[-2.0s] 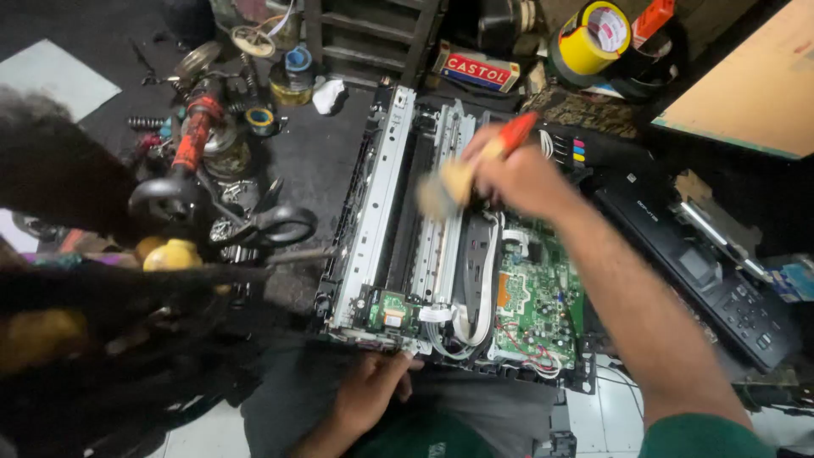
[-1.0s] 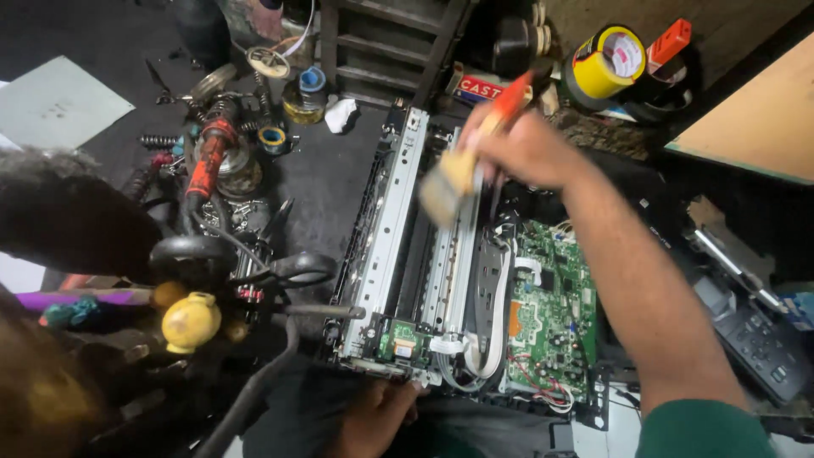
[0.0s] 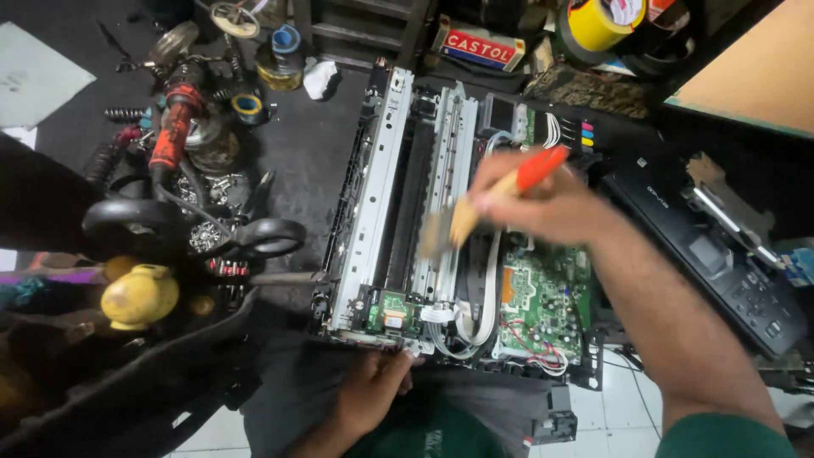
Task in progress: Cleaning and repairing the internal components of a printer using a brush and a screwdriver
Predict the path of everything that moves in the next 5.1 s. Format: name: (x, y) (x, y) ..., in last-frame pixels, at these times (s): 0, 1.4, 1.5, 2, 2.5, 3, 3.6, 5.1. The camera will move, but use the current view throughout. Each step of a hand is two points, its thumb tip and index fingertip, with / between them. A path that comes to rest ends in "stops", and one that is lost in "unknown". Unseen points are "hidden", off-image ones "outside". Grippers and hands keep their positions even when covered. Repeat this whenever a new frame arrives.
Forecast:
wooden paintbrush with red tip: (486, 204) (515, 239) (516, 169) (499, 183) (493, 192) (600, 177) (661, 271) hidden
left hand: (408, 352)/(421, 375) (405, 354)/(404, 392) (399, 353)/(417, 372) (399, 353)/(410, 382) (400, 349)/(418, 360) (399, 353)/(413, 362) (400, 361)/(393, 399) (427, 406)/(437, 375)
right hand: (479, 201)/(476, 211) (514, 251)/(501, 254) (521, 171)/(505, 167) (495, 181)/(513, 193) (488, 190)/(501, 199) (602, 177)/(587, 165) (653, 286)/(657, 266) (646, 285)/(637, 264)

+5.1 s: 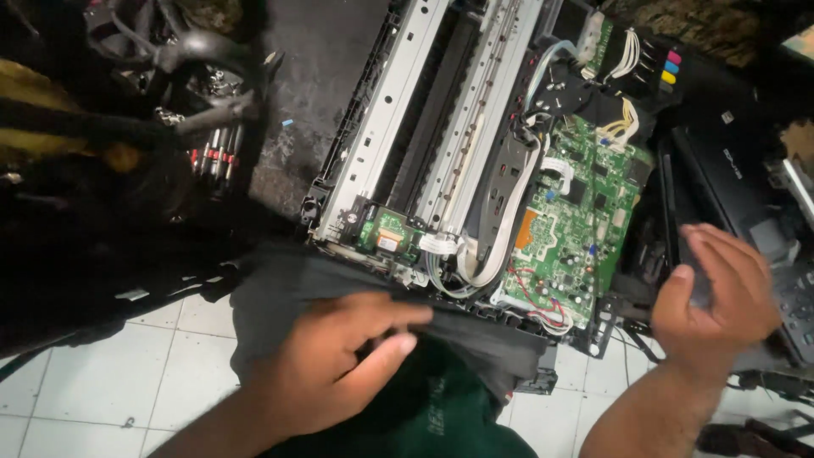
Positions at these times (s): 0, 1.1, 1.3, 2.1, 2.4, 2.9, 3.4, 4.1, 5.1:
left hand: (407, 345)/(424, 315) (454, 322)/(433, 240) (457, 327)/(446, 249) (458, 334)/(452, 263) (460, 330)/(453, 262) (459, 332)/(453, 262) (458, 309)/(452, 265) (437, 260)/(447, 262) (426, 260)/(446, 263)
right hand: (691, 264)/(688, 238) (488, 249)/(469, 252) (498, 235)/(479, 255) (474, 259)/(481, 258) (466, 257)/(483, 263) (484, 269)/(477, 255) (479, 263)/(488, 259) (509, 239)/(491, 250) (485, 249)/(504, 263)

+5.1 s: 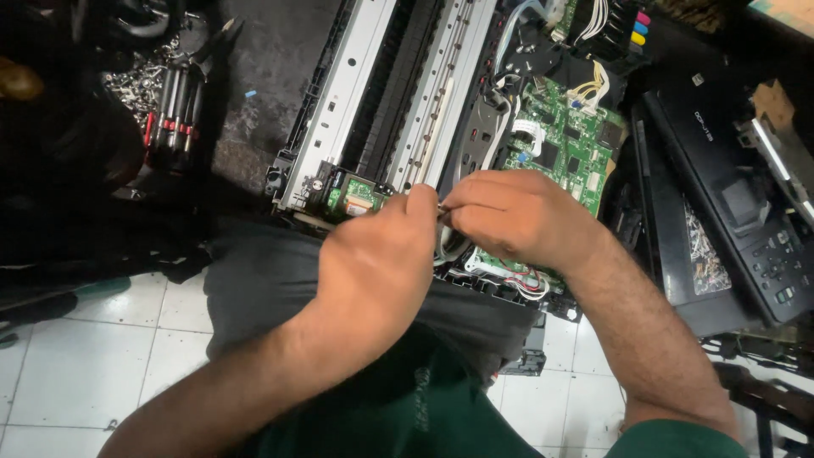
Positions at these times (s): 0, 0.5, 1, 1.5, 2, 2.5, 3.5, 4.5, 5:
left hand: (394, 230)/(414, 231) (442, 237)/(417, 255) (454, 245)/(419, 242) (437, 239)/(415, 244) (432, 237)/(413, 246) (416, 224)/(418, 225) (429, 230)/(415, 242) (428, 242)/(411, 244) (434, 236)/(412, 237)
right hand: (449, 210)/(470, 225) (441, 206)/(458, 221) (436, 219)/(441, 209) (448, 220)/(442, 211) (444, 223)/(444, 199) (451, 209)/(451, 209) (451, 214)/(456, 210) (445, 210)/(454, 210) (439, 211)/(448, 210)

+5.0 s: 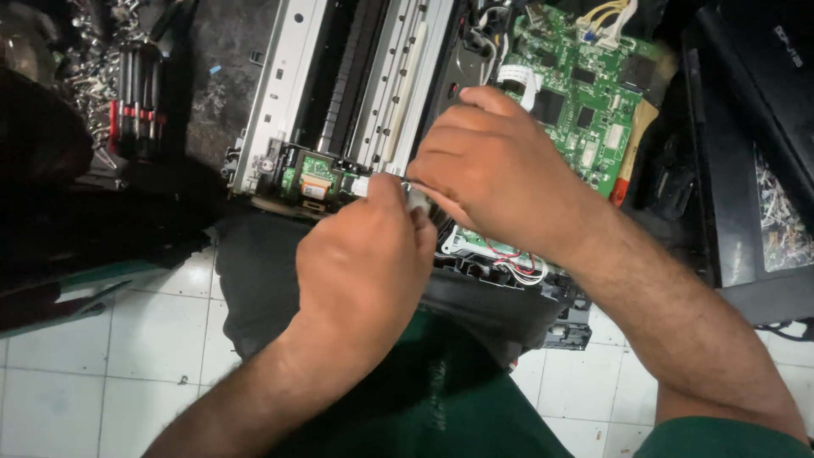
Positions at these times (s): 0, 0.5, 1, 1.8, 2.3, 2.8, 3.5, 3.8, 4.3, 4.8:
red-handled screwdriver: hidden hidden hidden hidden hidden hidden (693, 173) (743, 275) (590, 309) (585, 318)
left hand: (414, 215)/(387, 217) (408, 195)/(386, 203) (401, 194)/(389, 203) (381, 292)/(383, 232) (301, 305)/(312, 271) (272, 289)/(269, 257) (251, 291)/(262, 275) (247, 281)/(236, 259) (280, 258)/(219, 199) (243, 232)/(230, 196)
right hand: (411, 187)/(418, 185) (419, 173)/(426, 182) (410, 167)/(427, 178) (422, 306)/(402, 226) (622, 193)/(627, 175) (629, 184)/(633, 164) (682, 234)/(674, 229) (699, 266)/(707, 241) (554, 294)/(572, 322) (558, 293)/(569, 332)

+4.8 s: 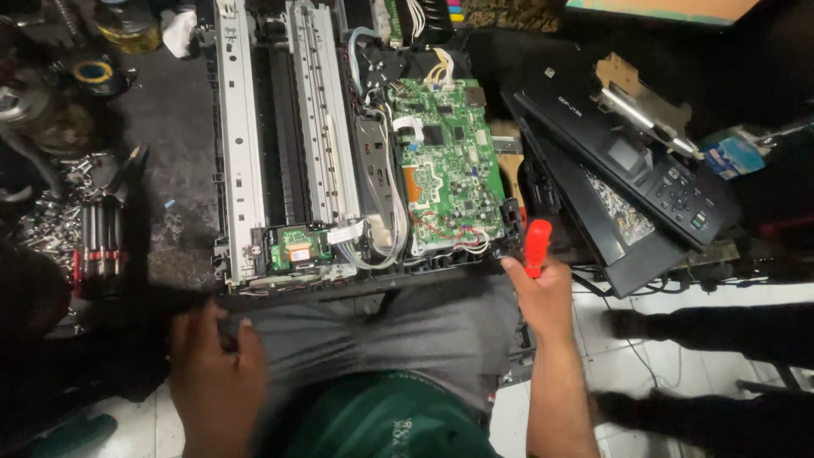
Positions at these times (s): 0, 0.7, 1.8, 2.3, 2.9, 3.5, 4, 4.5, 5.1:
red-handled screwdriver: (534, 266) (533, 270) (494, 128) hidden hidden hidden hidden hidden hidden
left hand: (242, 327)/(219, 301) (230, 308)/(210, 283) (226, 307)/(216, 286) (273, 314)/(254, 288) (380, 279)/(362, 224) (373, 264)/(365, 227) (373, 273)/(362, 221) (374, 268)/(363, 226) (267, 362)/(240, 327)
right hand: (508, 259)/(530, 282) (507, 264)/(528, 287) (484, 175)/(482, 145) (490, 247)/(489, 208) (391, 307)/(378, 231) (380, 288)/(377, 213) (377, 303)/(367, 214) (382, 309)/(370, 221) (572, 213)/(529, 187)

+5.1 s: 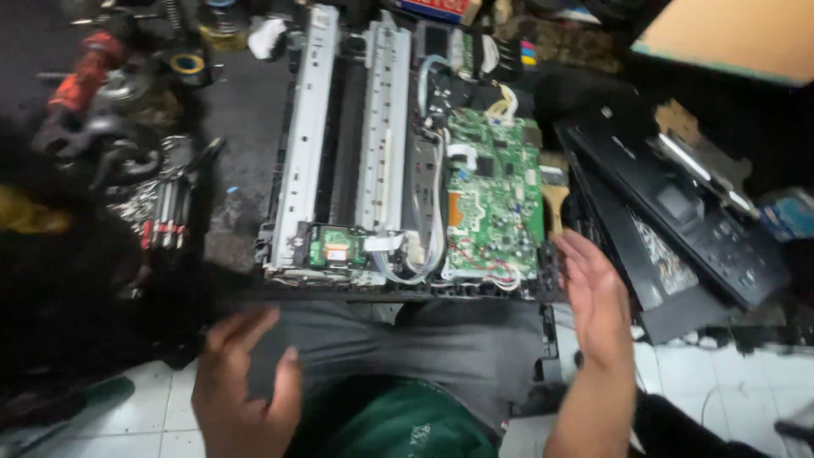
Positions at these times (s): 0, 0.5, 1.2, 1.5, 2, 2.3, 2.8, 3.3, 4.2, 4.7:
red-handled screwdriver: hidden hidden (523, 149) (525, 153) (558, 162) (548, 150) (516, 137) (618, 186) (630, 212) (559, 238)
opened printer chassis with green circuit board: (412, 159) (411, 158) (390, 170) (381, 173) (389, 191) (389, 191) (364, 194) (448, 208) (454, 208) (411, 171)
left hand: (286, 351)/(270, 312) (361, 348)/(355, 310) (407, 346)/(407, 317) (419, 352)/(422, 322) (421, 347)/(422, 319) (424, 335)/(422, 325) (401, 336)/(384, 352) (430, 354)/(424, 367) (411, 339)/(408, 354) (309, 331)/(293, 285)
right hand: (612, 270)/(571, 235) (560, 171)/(510, 168) (541, 195)/(529, 179) (532, 171)/(523, 158) (538, 159)/(538, 157) (529, 143)/(524, 154) (494, 133)/(501, 148) (598, 179)/(597, 183) (612, 204)/(607, 214) (545, 228)/(542, 235)

